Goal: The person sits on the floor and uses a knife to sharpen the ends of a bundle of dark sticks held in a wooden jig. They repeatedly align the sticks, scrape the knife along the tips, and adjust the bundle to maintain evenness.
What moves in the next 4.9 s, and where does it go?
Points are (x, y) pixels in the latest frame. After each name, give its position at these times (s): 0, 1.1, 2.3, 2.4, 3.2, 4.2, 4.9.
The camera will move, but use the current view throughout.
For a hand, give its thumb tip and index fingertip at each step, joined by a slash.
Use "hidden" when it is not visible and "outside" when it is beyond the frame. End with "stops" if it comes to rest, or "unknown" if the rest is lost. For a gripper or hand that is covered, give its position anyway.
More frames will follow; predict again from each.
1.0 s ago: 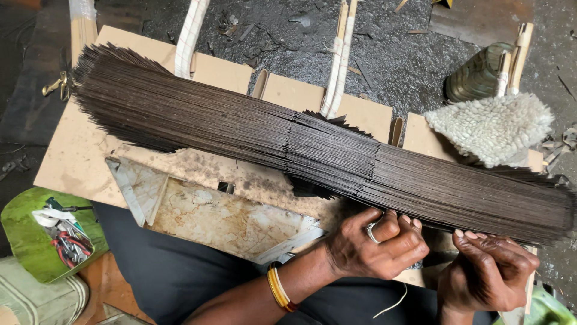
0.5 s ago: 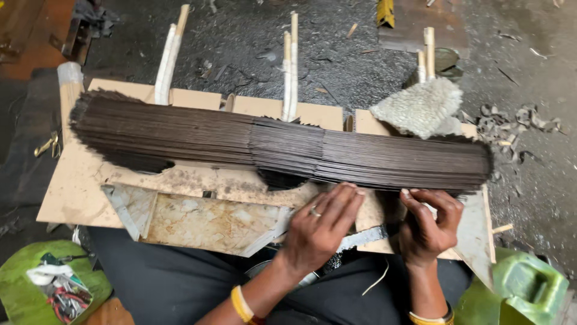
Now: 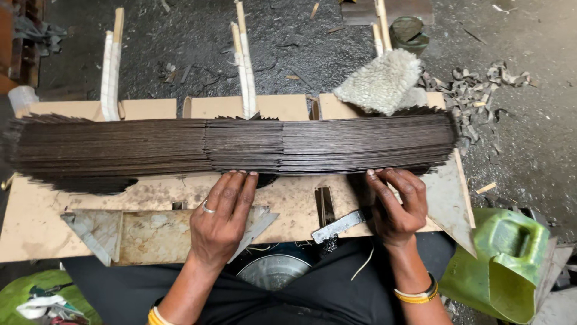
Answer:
brown-stained metal sheet with a square end: (176, 237) (156, 238) (162, 232) (158, 231) (159, 232) (195, 257) (414, 165)
left hand: (245, 196)/(252, 172) (102, 242)/(85, 205) (124, 237)/(90, 200) (124, 237)/(92, 199) (107, 227)/(108, 211) (143, 268)/(137, 253) (312, 194)/(322, 168)
right hand: (372, 181)/(371, 172) (206, 275)/(195, 218) (208, 248)/(195, 208) (207, 247)/(192, 207) (206, 248)/(192, 207) (241, 265)/(239, 217) (493, 164)/(485, 162)

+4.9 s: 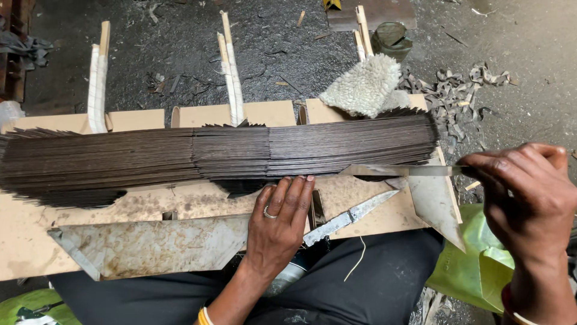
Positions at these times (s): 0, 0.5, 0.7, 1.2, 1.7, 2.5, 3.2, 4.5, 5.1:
brown-stained metal sheet with a square end: (401, 170) (377, 171) (373, 171) (359, 170) (340, 171) (344, 174) (342, 176) hidden hidden
long grey trapezoid metal sheet: (162, 246) (162, 246) (162, 246) (162, 246) (162, 246) (162, 246) (162, 246) (181, 243) outside
left hand: (301, 203)/(310, 176) (300, 205)/(311, 182) (299, 207)/(310, 181) (305, 216)/(313, 191) (243, 202)/(244, 186) (278, 191)/(280, 177) (285, 189)/(282, 185) (199, 281)/(187, 213) outside
right hand: (478, 166)/(470, 164) (464, 158)/(452, 155) (468, 155)/(453, 151) (437, 165)/(417, 152) (380, 174)/(364, 163) (369, 185)/(359, 171) (366, 182)/(357, 178) (258, 233)/(230, 218) (285, 224)/(271, 204)

